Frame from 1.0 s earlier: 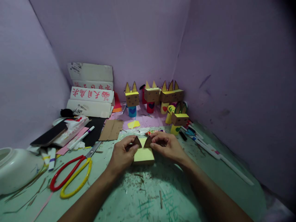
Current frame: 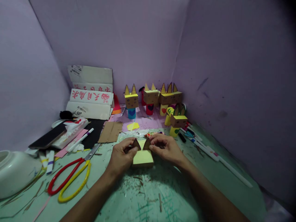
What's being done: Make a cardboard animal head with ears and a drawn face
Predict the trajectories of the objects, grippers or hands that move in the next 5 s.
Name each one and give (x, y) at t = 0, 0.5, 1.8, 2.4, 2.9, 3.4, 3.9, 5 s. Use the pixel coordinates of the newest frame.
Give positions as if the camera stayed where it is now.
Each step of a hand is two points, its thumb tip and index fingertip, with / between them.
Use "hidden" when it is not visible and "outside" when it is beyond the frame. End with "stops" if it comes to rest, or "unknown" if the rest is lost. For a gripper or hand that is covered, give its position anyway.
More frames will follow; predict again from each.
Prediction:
cardboard animal head with pointed ears and yellow top: (143, 156) (143, 156) (143, 156) (142, 156) (143, 156) (142, 156) (140, 150) (142, 155)
left hand: (137, 149)/(140, 149) (138, 149)/(140, 148) (137, 149)/(140, 149) (137, 150)/(140, 150) (137, 150)/(140, 149) (141, 166)/(133, 133) (140, 159)/(138, 133) (142, 168)/(141, 143)
right hand: (150, 146)/(151, 149) (150, 146)/(151, 149) (150, 147)/(151, 149) (150, 147)/(151, 149) (150, 146)/(151, 149) (150, 156)/(146, 133) (147, 163)/(141, 133) (150, 152)/(148, 153)

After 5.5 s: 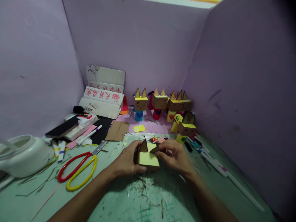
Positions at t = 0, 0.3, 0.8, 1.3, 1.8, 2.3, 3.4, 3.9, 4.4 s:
right hand: (156, 151)/(157, 153) (157, 150)/(157, 152) (157, 150)/(156, 152) (158, 151)/(159, 154) (158, 152)/(157, 154) (158, 152)/(159, 156) (158, 151)/(160, 154) (157, 152)/(158, 154) (165, 142)/(164, 145)

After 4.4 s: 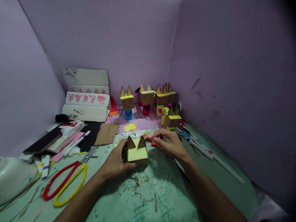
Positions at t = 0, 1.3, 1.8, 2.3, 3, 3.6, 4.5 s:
cardboard animal head with pointed ears and yellow top: (137, 154) (139, 156) (139, 156) (136, 153) (138, 157) (138, 161) (138, 160)
left hand: (137, 165)/(135, 144) (136, 170)/(136, 147) (137, 170)/(136, 148) (137, 166)/(135, 143) (139, 171)/(136, 146) (140, 176)/(138, 142) (141, 174)/(138, 145)
right hand: (153, 138)/(152, 141) (147, 146)/(147, 148) (146, 146)/(147, 148) (149, 142)/(149, 139) (140, 166)/(137, 144) (144, 145)/(145, 148) (144, 148)/(145, 151)

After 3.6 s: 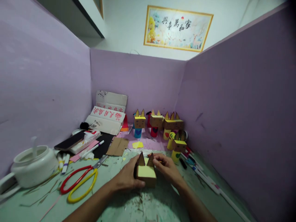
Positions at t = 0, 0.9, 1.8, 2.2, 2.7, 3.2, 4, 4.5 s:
cardboard animal head with pointed ears and yellow top: (146, 172) (146, 173) (145, 167) (147, 159) (146, 170) (146, 171) (149, 171) (149, 171)
left hand: (147, 186)/(147, 156) (147, 186)/(146, 160) (143, 177)/(142, 151) (136, 169)/(142, 161) (145, 182)/(144, 154) (146, 184)/(146, 156) (150, 152)/(145, 149) (145, 147)/(141, 146)
right hand: (152, 158)/(152, 163) (152, 162)/(152, 166) (160, 152)/(156, 149) (164, 149)/(163, 147) (161, 152)/(156, 148) (164, 149)/(160, 153) (159, 158)/(166, 160) (160, 163)/(165, 166)

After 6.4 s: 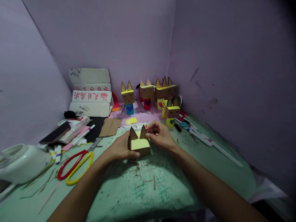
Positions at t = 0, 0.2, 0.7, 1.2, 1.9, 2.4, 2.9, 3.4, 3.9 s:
cardboard animal head with pointed ears and yellow top: (140, 144) (140, 144) (140, 145) (140, 145) (139, 145) (139, 145) (136, 135) (139, 133) (139, 132)
left hand: (141, 155)/(139, 135) (141, 156)/(139, 135) (140, 157)/(140, 136) (140, 158)/(139, 138) (139, 157)/(138, 136) (138, 158)/(139, 138) (138, 144)/(134, 128) (139, 146)/(138, 124) (138, 140)/(138, 129)
right hand: (146, 135)/(149, 130) (146, 134)/(149, 129) (144, 136)/(147, 127) (144, 136)/(148, 131) (148, 136)/(149, 127) (147, 136)/(149, 128) (146, 135)/(148, 119) (142, 142)/(141, 125) (141, 137)/(140, 128)

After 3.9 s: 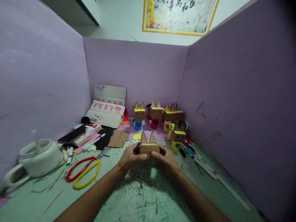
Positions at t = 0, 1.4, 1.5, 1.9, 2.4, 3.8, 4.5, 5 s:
cardboard animal head with pointed ears and yellow top: (149, 149) (127, 143) (129, 143) (136, 149) (144, 154) (144, 154) (137, 156) (138, 153)
white marker with blue tip: (206, 167) (206, 167) (206, 167) (198, 161) (198, 188) (169, 201) (162, 150) (153, 146)
small white marker cap: hidden hidden hidden hidden (186, 177) (137, 184) (128, 146) (127, 144)
left hand: (148, 156)/(148, 145) (128, 148)/(126, 140) (128, 148)/(127, 140) (137, 155)/(130, 144) (140, 170)/(149, 159) (135, 181)/(134, 189) (130, 163)/(130, 138) (137, 161)/(129, 141)
right hand: (151, 153)/(149, 145) (228, 151)/(225, 149) (225, 155)/(219, 153) (194, 160)/(195, 162) (195, 188)/(194, 199) (167, 206)/(169, 216) (162, 146)/(158, 141) (156, 147)/(154, 144)

